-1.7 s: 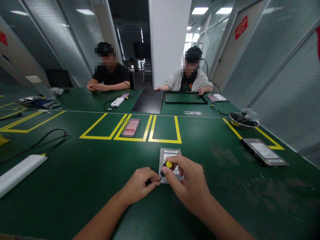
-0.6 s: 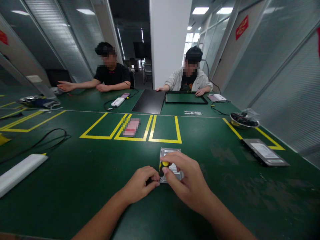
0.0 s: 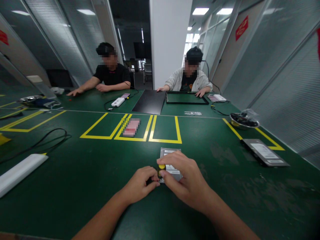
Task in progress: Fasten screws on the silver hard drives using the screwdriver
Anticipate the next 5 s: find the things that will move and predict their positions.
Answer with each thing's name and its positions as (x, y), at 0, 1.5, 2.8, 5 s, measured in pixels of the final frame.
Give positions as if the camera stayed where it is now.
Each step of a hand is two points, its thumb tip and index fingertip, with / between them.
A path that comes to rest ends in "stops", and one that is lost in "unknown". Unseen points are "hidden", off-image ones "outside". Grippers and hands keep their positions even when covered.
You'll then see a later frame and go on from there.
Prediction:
right hand: (165, 173)/(158, 165) (156, 173)/(154, 172) (157, 172)/(159, 170) (158, 171)/(157, 169)

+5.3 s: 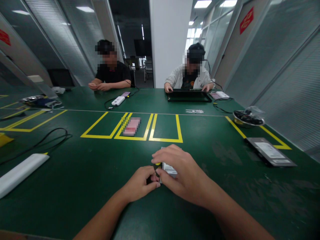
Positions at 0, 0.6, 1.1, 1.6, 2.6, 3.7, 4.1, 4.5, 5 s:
left hand: (159, 183)/(158, 181) (159, 183)/(159, 180) (159, 183)/(159, 181) (159, 182)/(158, 181) (159, 183)/(160, 178) stops

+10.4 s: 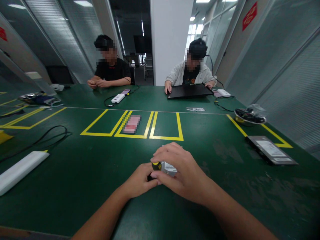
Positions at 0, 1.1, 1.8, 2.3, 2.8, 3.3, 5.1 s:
right hand: (155, 173)/(152, 164) (157, 171)/(153, 164) (160, 169)/(153, 162) (160, 170)/(152, 165) (157, 171)/(152, 163) (156, 171)/(153, 165) (159, 169)/(154, 164)

